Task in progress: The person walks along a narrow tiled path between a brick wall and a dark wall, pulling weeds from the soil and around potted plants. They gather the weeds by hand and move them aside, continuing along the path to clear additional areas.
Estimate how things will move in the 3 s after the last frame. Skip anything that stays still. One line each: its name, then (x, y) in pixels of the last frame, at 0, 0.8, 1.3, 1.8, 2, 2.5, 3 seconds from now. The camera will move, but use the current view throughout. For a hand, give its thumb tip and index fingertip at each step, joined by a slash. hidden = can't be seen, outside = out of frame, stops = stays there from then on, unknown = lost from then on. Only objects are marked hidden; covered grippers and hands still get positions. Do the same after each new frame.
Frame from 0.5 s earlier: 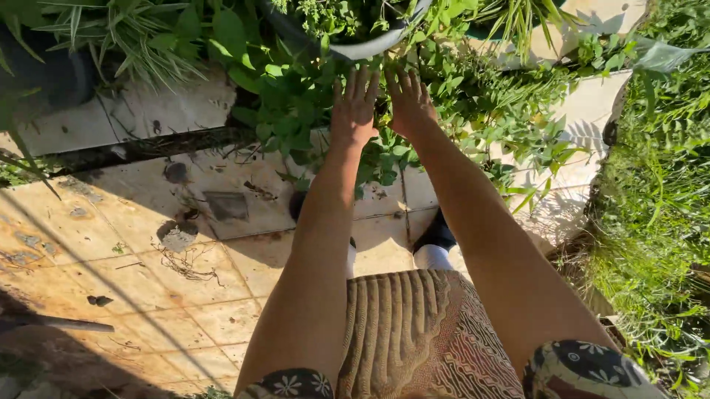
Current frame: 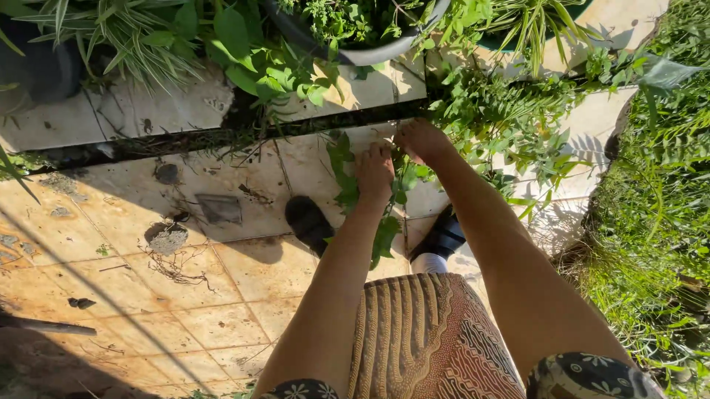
bunch of leafy green weeds: (372, 186) (374, 211) (308, 314) (328, 162) (327, 137) (343, 108) (353, 166)
left hand: (394, 165)/(384, 150) (437, 175)/(435, 179) (399, 316)/(394, 307) (392, 131)/(389, 135) (386, 108)/(389, 100) (406, 90)/(416, 62) (421, 145)/(421, 132)
right hand: (411, 148)/(403, 139) (449, 155)/(443, 157) (429, 293)/(420, 262) (447, 136)/(452, 89) (435, 112)/(442, 72) (433, 103)/(441, 88) (448, 125)/(440, 119)

